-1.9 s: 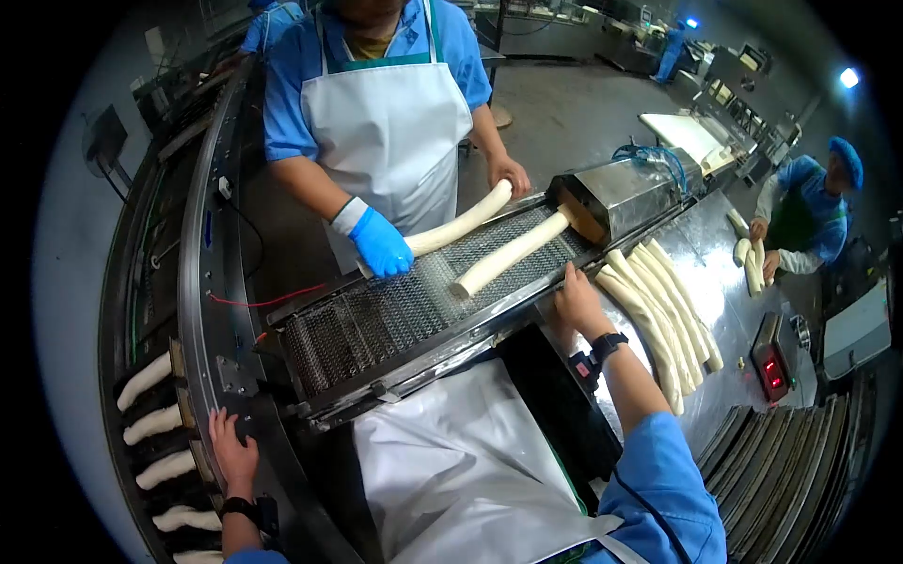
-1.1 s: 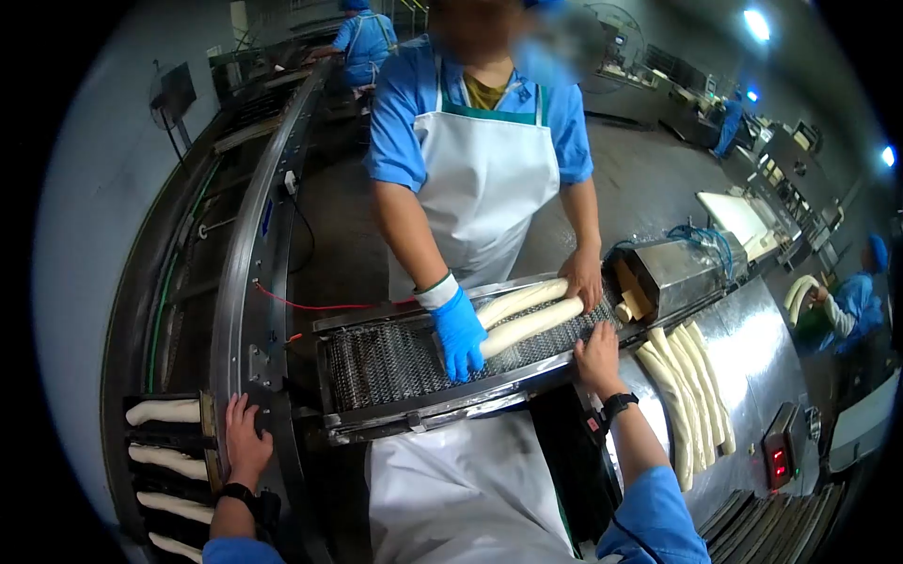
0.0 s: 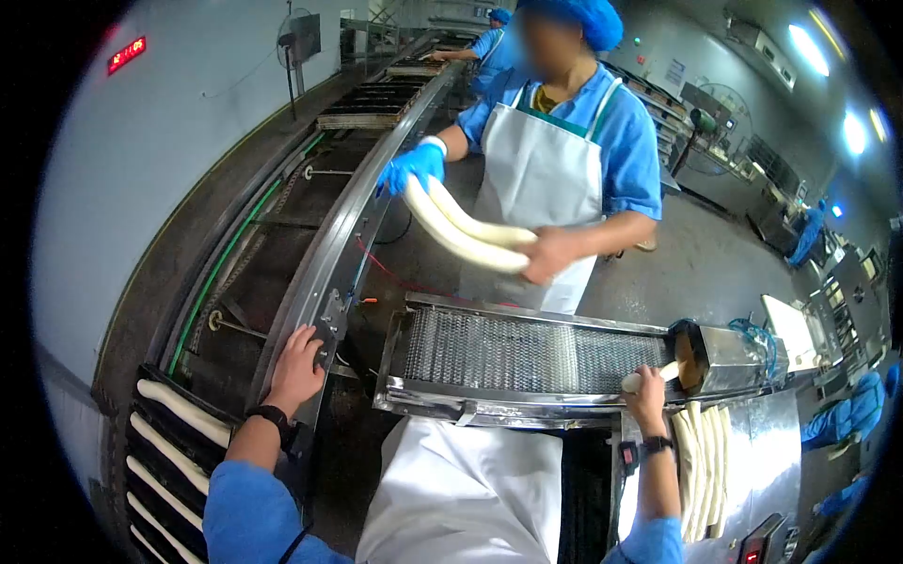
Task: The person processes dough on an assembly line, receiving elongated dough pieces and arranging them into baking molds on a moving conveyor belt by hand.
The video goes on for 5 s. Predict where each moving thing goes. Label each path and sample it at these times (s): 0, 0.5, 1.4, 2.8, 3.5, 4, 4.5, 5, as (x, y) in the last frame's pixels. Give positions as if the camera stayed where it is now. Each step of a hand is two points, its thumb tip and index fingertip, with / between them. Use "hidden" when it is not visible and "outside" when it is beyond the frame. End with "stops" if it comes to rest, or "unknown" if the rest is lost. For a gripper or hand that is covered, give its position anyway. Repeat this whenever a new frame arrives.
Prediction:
long dough log: (652, 376) (664, 452) (675, 449) (676, 457) (610, 456) (100, 423) (189, 361) (181, 377)
long dough log: (686, 472) (686, 472) (686, 472) (691, 463) (618, 448) (162, 322) (169, 348) (169, 348)
left hand: (314, 367)/(318, 344) (300, 309)/(286, 283) (122, 204)/(141, 200) (334, 366)/(327, 337) (251, 361)/(233, 332) (207, 362)/(177, 377) (199, 368)/(171, 358) (191, 348)/(170, 371)
right hand: (632, 390)/(636, 376) (657, 521)/(663, 522) (671, 487)/(694, 469) (653, 518)/(688, 496) (649, 442)/(627, 439) (317, 378)/(290, 274) (605, 414)/(593, 389) (657, 445)/(651, 436)

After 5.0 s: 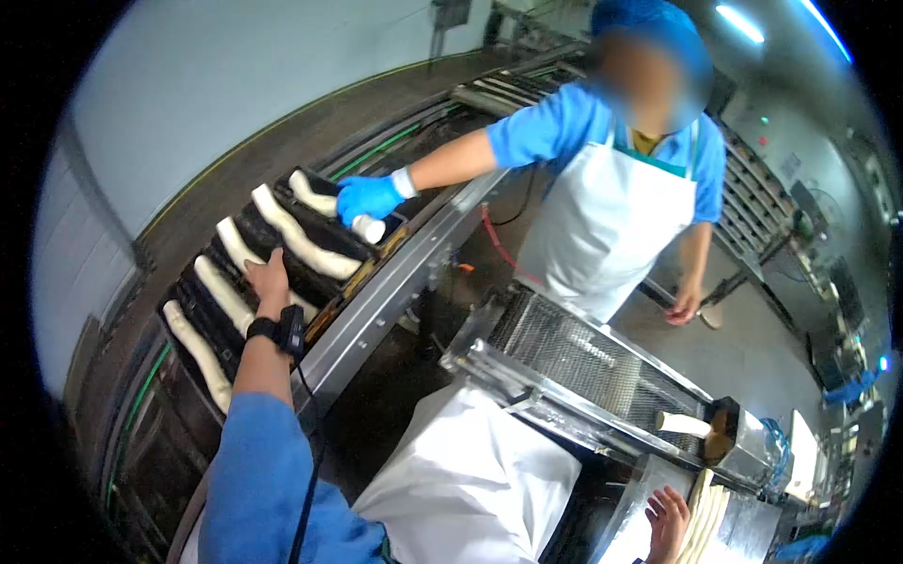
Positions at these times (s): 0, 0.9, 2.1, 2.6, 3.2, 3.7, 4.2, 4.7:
long dough log: (254, 268) (188, 331) hidden hidden hidden hidden hidden hidden
long dough log: (299, 240) (236, 316) hidden hidden hidden hidden hidden hidden
long dough log: (684, 424) (677, 422) (682, 529) stops
left hand: (278, 246)/(242, 258) (235, 293)/(239, 297) (393, 322)/(407, 296) stops
right hand: (670, 498)/(667, 488) (623, 421)/(637, 404) (631, 530)/(648, 523) (649, 466)/(676, 466) stops

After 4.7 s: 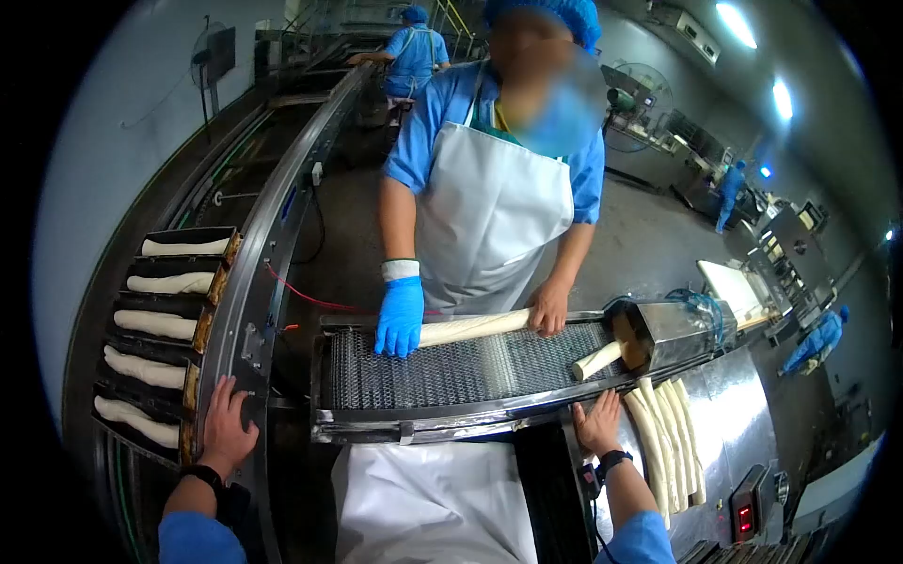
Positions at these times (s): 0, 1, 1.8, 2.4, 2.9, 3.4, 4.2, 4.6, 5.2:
long dough log: hidden hidden (608, 351) (607, 354) (595, 356) (595, 360) (623, 414) (634, 438) (630, 434)
left hand: (247, 427)/(241, 399) (247, 426)/(240, 399) (240, 423)/(234, 395) (269, 434)/(261, 407) (269, 437)/(259, 410) (262, 434)/(252, 407) unknown
right hand: (575, 404)/(608, 391) (568, 407)/(576, 402) (538, 412)/(554, 384) (581, 384)/(590, 358) (576, 374)/(572, 352) (566, 387)/(573, 366) unknown

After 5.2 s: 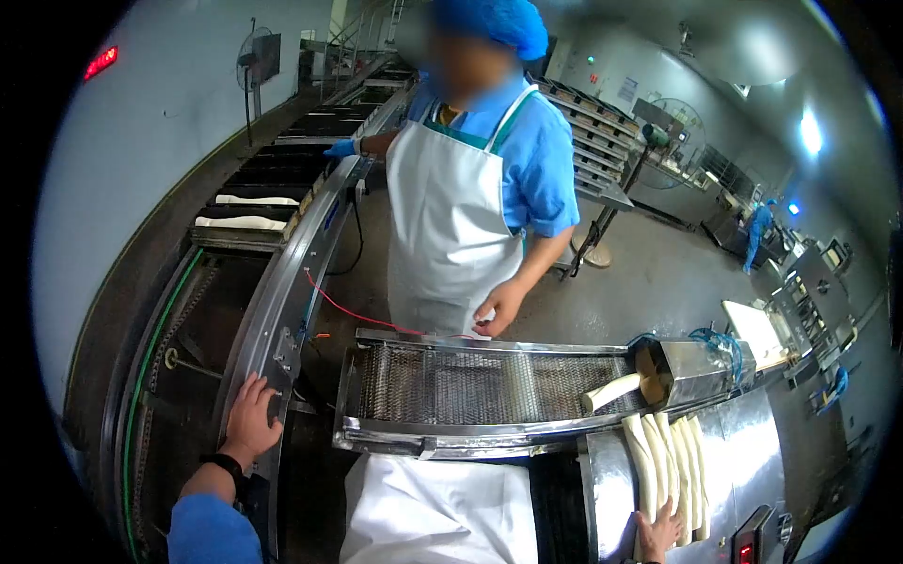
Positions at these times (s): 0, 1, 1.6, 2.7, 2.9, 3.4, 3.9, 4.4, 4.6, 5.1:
long dough log: (659, 462) (648, 480) (473, 403) (157, 403) (157, 403) (141, 451) (141, 491) hidden hidden hidden
long dough log: (643, 465) (635, 479) (508, 394) (122, 452) (141, 487) hidden hidden hidden hidden hidden
long dough log: hidden hidden hidden (609, 390) (604, 394) (612, 395) (652, 453) (698, 473) stops
left hand: (273, 420)/(270, 393) (275, 432)/(270, 405) (278, 427)/(272, 401) (191, 415)/(166, 399) (185, 436)/(160, 430) (177, 452)/(156, 426) (277, 418)/(275, 392) (279, 404)/(270, 381) stops
right hand: (641, 519)/(675, 500) (624, 544)/(645, 522) (555, 447)/(538, 388) (547, 438)/(549, 415) (539, 421)/(545, 395) (549, 401)/(549, 390) (646, 474)/(657, 463) (611, 485)/(616, 465) (622, 457)/(631, 438) (619, 448)/(639, 432)

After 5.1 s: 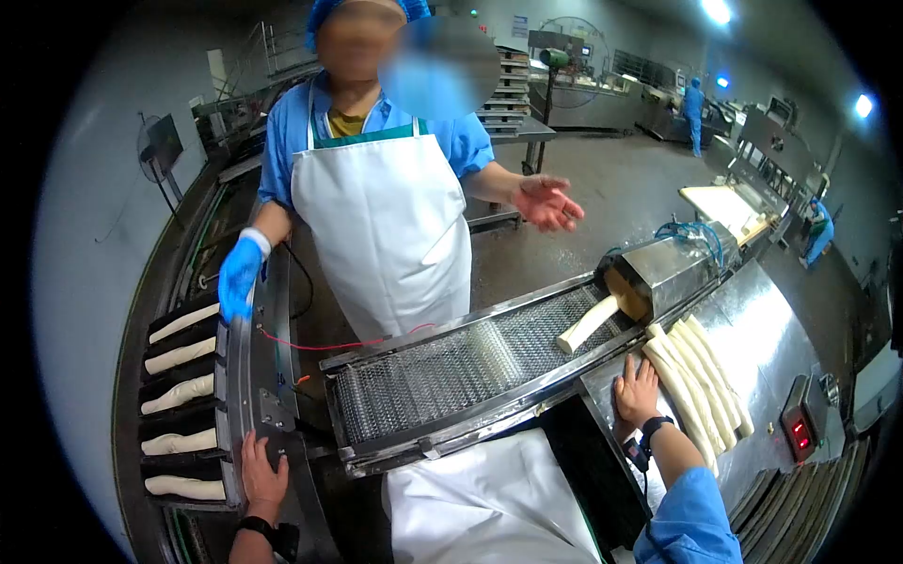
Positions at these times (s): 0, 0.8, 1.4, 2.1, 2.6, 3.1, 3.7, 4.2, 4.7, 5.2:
long dough log: (588, 323) (550, 338) (536, 383) (656, 403) (641, 411) stops
right hand: (619, 379)/(634, 355) (542, 365)/(534, 342) (598, 382)/(604, 366) (669, 423)/(706, 390) (660, 422)/(691, 384) (663, 417)/(690, 385) (664, 414)/(690, 385) (663, 415)/(690, 384) (670, 459)/(691, 423) (668, 472)/(689, 440)

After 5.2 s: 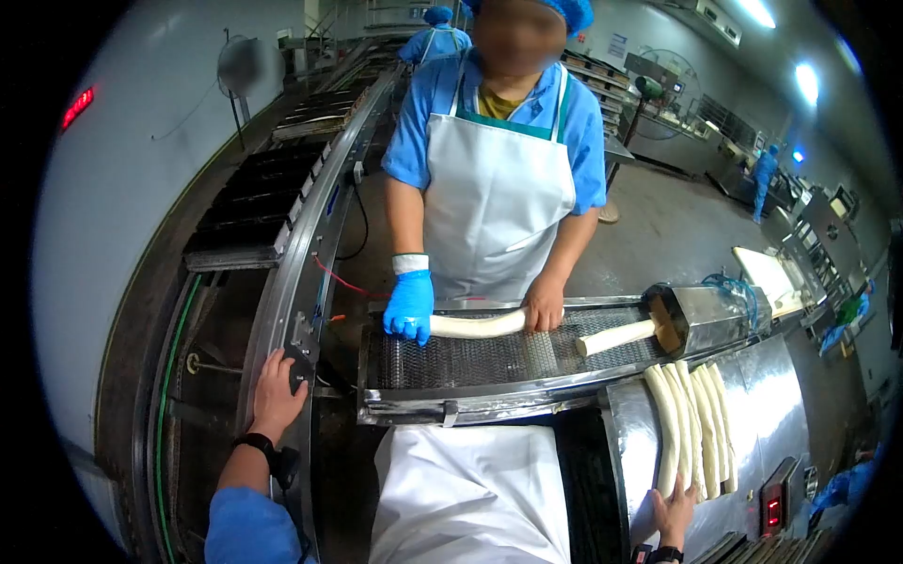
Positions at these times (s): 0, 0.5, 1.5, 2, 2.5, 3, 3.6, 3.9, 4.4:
long dough log: (684, 424) (667, 425) (194, 325) (213, 408) (213, 408) (213, 408) (179, 505) (183, 520) (183, 520)
long dough log: (667, 429) (653, 427) (170, 361) (197, 473) (174, 504) (213, 558) outside stops
long dough log: (697, 426) (697, 426) (706, 410) (708, 406) (709, 412) (521, 431) (194, 478) (190, 494) (190, 478)
long dough log: hidden hidden hidden (668, 360) (668, 360) (668, 360) (668, 360) (592, 362) (533, 347)
left hand: (301, 386)/(289, 363) (293, 382)/(282, 359) (306, 406)/(288, 382) (354, 442)/(335, 423) (190, 473)/(176, 490) (212, 548)/(203, 554) (233, 537)/(204, 514) (211, 482)/(184, 477) (166, 459)/(159, 463)
right hand: (655, 497)/(682, 473) (645, 497)/(671, 474) (297, 341)/(261, 260) (696, 432)/(713, 414) (691, 461)/(699, 452) (681, 513)/(608, 505) (564, 417)/(552, 385) (556, 389)/(553, 356) (474, 376)/(474, 354)

